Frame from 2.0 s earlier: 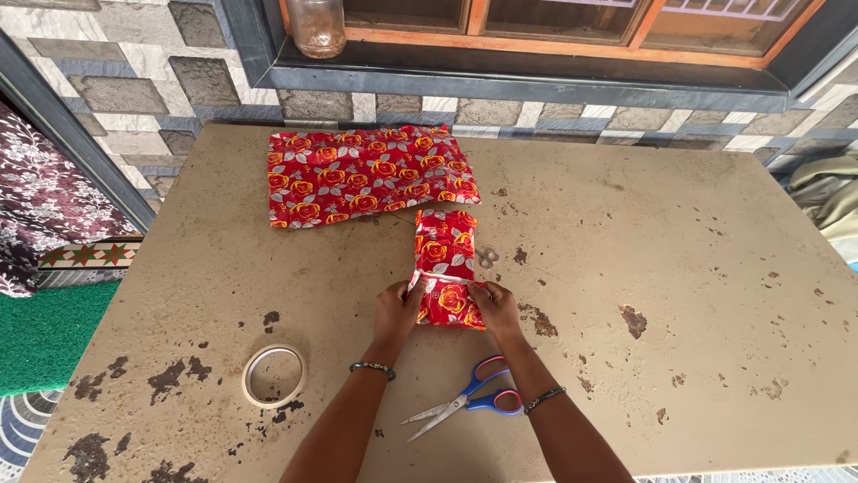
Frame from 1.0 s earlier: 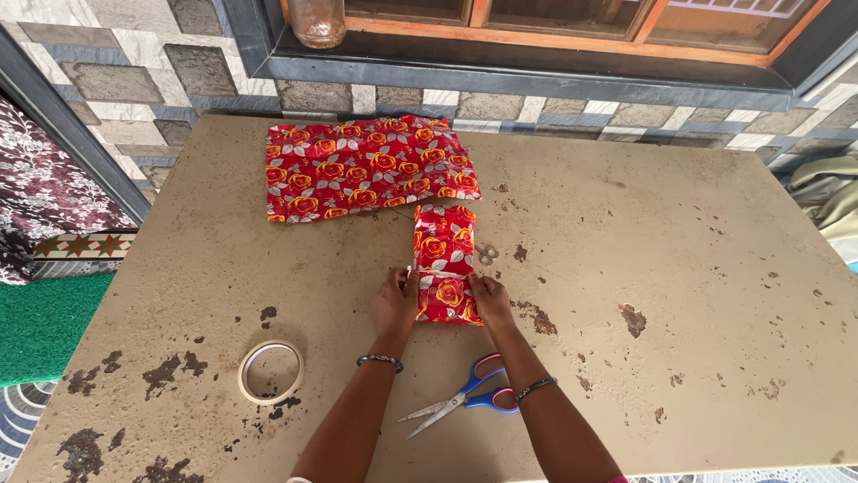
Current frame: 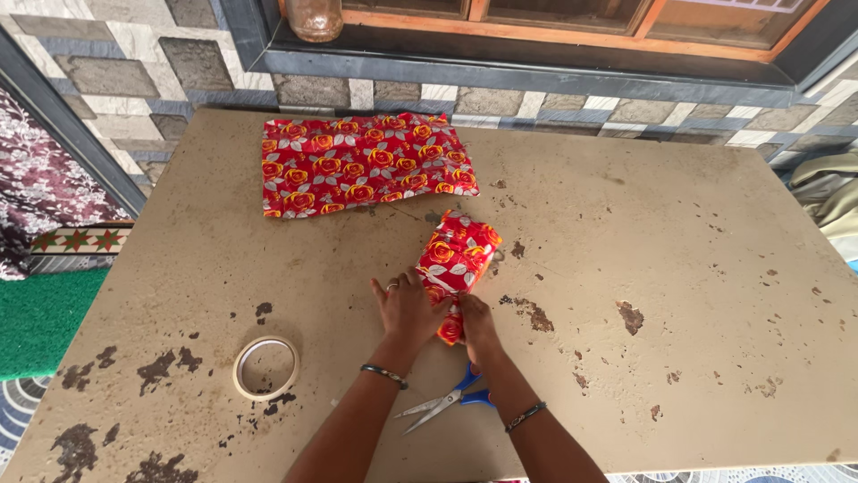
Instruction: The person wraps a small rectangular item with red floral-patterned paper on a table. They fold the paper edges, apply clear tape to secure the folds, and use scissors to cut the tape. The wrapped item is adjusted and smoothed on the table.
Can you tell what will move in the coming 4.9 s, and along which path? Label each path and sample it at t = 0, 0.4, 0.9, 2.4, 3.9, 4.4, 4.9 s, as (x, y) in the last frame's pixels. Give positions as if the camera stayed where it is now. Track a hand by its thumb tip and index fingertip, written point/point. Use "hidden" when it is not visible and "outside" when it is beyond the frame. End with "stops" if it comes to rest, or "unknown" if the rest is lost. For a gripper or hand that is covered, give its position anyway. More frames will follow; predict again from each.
small package wrapped in red floral paper: (452, 268) (432, 282) (415, 281) (382, 320) (432, 294) (429, 293) (412, 326)
roll of clear tape: (265, 368) (265, 368) (265, 368) (256, 376) (484, 259) (497, 263) (490, 282)
left hand: (448, 303)/(408, 269) (440, 320)/(392, 269) (430, 314)/(399, 268) (426, 328)/(396, 270) (422, 311)/(402, 272) (425, 313)/(413, 285) (424, 277)/(430, 269)
right hand: (464, 295)/(451, 301) (448, 301)/(439, 315) (428, 313)/(423, 293) (282, 399)/(274, 386) (501, 300)/(499, 284) (523, 302)/(519, 291) (533, 267)/(518, 262)

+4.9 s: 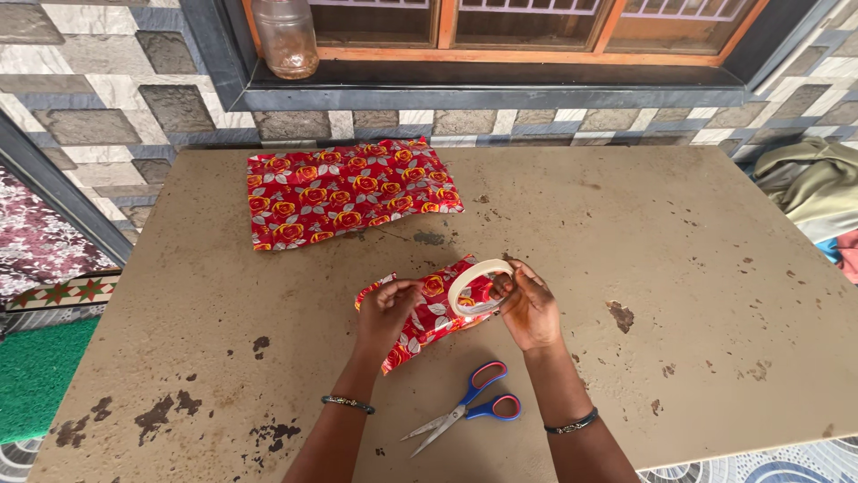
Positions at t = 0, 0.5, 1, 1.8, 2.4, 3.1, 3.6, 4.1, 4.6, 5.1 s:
roll of clear tape: (481, 287) (469, 282) (474, 280) (500, 284) (515, 302) (509, 313) (506, 318) (498, 327) (500, 344) (517, 333)
left hand: (418, 289)/(422, 281) (428, 286)/(432, 283) (434, 284)/(438, 282) (464, 295)/(462, 283) (484, 331)/(486, 303) (476, 339)/(479, 317) (468, 343)/(463, 331) (464, 345)/(455, 333) (421, 317)/(417, 306) (366, 282)/(366, 283)
right hand: (521, 268)/(506, 265) (499, 279)/(486, 275) (493, 278)/(490, 264) (530, 269)/(520, 275) (549, 261)/(531, 279) (541, 274)/(524, 282) (528, 280)/(518, 288) (512, 283)/(504, 291) (498, 307)/(488, 301) (511, 312)/(501, 303)

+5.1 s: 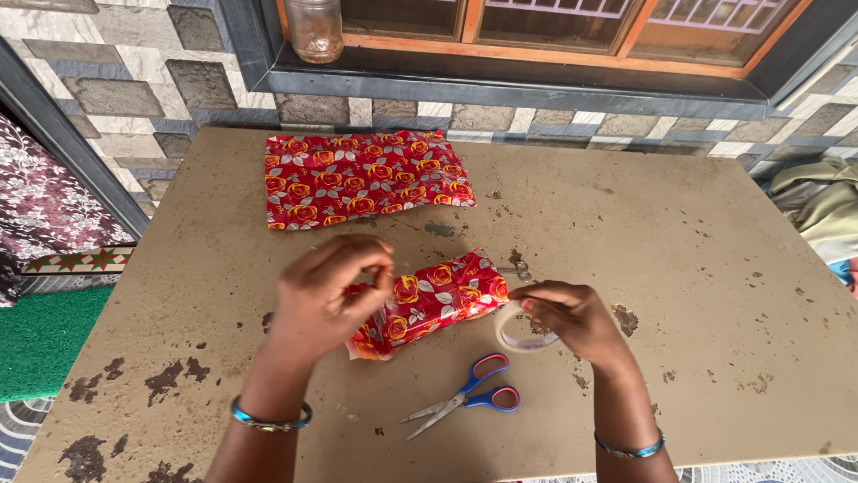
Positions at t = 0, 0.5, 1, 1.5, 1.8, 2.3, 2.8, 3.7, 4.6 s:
small package wrapped in red floral paper: (420, 302) (420, 302) (420, 302) (420, 302) (420, 302) (420, 302) (420, 302) (431, 288) (427, 291)
roll of clear tape: (528, 326) (535, 302) (544, 321) (536, 319) stops
strip of clear tape: (391, 266) (437, 286) (447, 288) (446, 299) (448, 309) (446, 305) (477, 306) (454, 281) (446, 293)
left hand: (389, 262)/(390, 263) (428, 293)/(428, 280) (437, 296)/(439, 283) (438, 299)/(442, 272) (440, 308)/(443, 288) (425, 304)/(432, 311) (303, 319)/(309, 312) (378, 304)/(367, 285) (442, 330)/(407, 282)
right hand: (524, 305)/(514, 296) (528, 316)/(526, 300) (528, 336)/(534, 318) (456, 324)/(451, 297) (455, 329)/(455, 315) (471, 351)/(479, 345) (499, 315)/(492, 308) (452, 291)/(452, 275) (455, 304)/(450, 284)

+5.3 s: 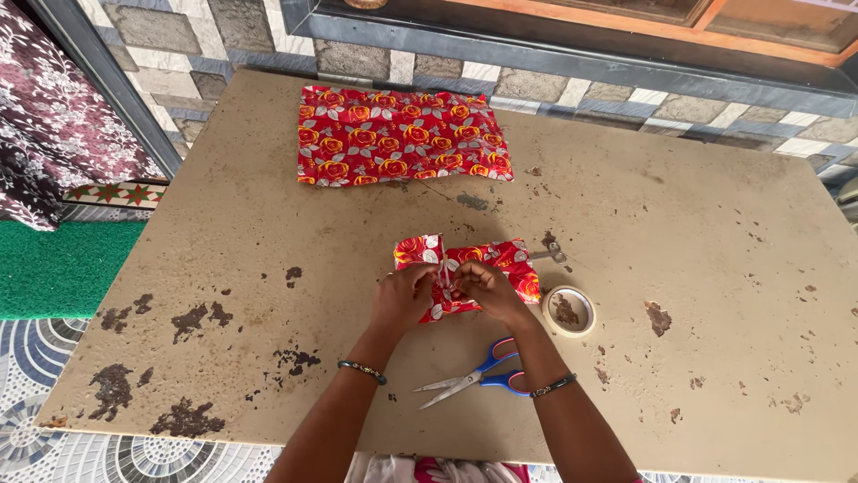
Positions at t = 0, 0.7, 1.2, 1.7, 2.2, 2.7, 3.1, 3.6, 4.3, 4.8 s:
small package wrapped in red floral paper: (459, 275) (463, 273) (462, 274) (462, 274) (464, 276) (463, 276) (471, 274) stops
left hand: (427, 276)/(434, 268) (434, 284)/(427, 284) (438, 293)/(424, 295) (433, 289)/(435, 284) (436, 312)/(444, 289) (435, 313)/(443, 287) (434, 314)/(447, 287) (437, 306)/(436, 288) stops
right hand: (459, 283)/(455, 280) (460, 283)/(459, 283) (455, 288)/(461, 289) (454, 290)/(462, 287) (459, 291)/(490, 285) (480, 274)/(483, 273) (471, 318)/(456, 289) (470, 319)/(456, 290) (472, 320)/(457, 289) (457, 316)/(447, 284)

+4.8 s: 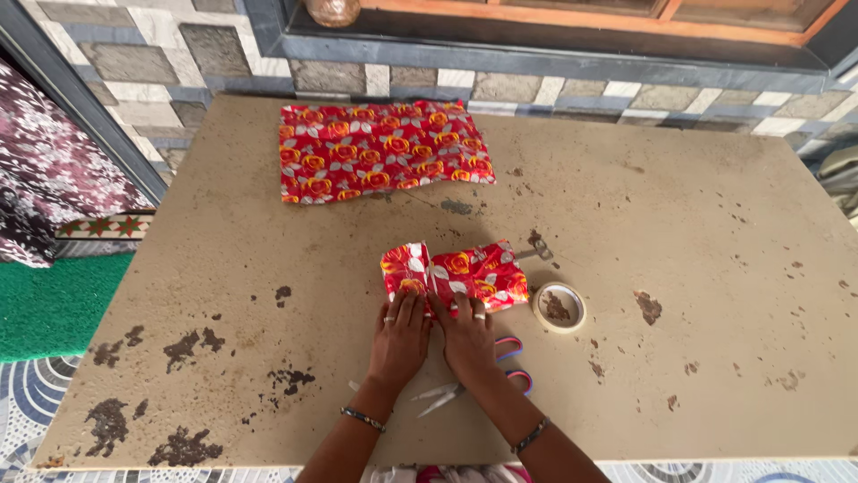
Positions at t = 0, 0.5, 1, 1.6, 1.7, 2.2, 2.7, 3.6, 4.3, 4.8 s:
roll of clear tape: (559, 307) (559, 307) (558, 305) (520, 274) (508, 272) (449, 283) (459, 282) (470, 300) (502, 319) (513, 327)
left hand: (428, 320)/(420, 295) (429, 320)/(419, 295) (425, 319)/(418, 294) (438, 308)/(437, 290) (448, 308)/(449, 295) (457, 310)/(430, 271) (460, 305)/(442, 251) (452, 299)/(449, 259) (471, 336)/(468, 311) (483, 351)/(476, 311)
right hand: (447, 323)/(434, 293) (458, 322)/(457, 291) (540, 327)/(551, 301) (528, 308)/(525, 296) (515, 314)/(517, 296) (474, 329)/(464, 310) (475, 335)/(474, 310) (487, 357)/(487, 325) (550, 330)/(527, 318) (571, 347)/(539, 330)

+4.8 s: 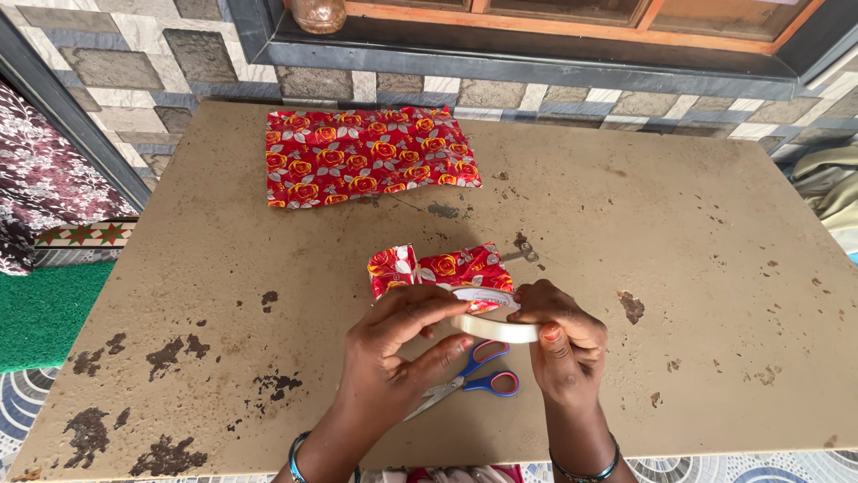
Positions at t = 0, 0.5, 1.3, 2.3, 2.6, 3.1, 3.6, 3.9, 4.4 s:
roll of clear tape: (493, 315) (493, 294) (487, 301) (461, 335) (458, 351) (476, 343) (477, 349) (477, 361) (475, 371)
left hand: (467, 342)/(459, 303) (479, 347)/(465, 319) (443, 338)/(449, 317) (429, 333)/(424, 322) (420, 316)/(418, 306) (396, 376)/(430, 360) (428, 372)/(442, 346) (435, 350)/(433, 332) (414, 338)/(420, 325)
right hand: (551, 336)/(521, 321) (478, 343)/(518, 239) (467, 355)/(511, 246) (458, 395)/(458, 274) (462, 414)/(456, 292) (472, 401)/(472, 302) (475, 407)/(470, 299) (486, 418)/(470, 314) (483, 421)/(472, 324)

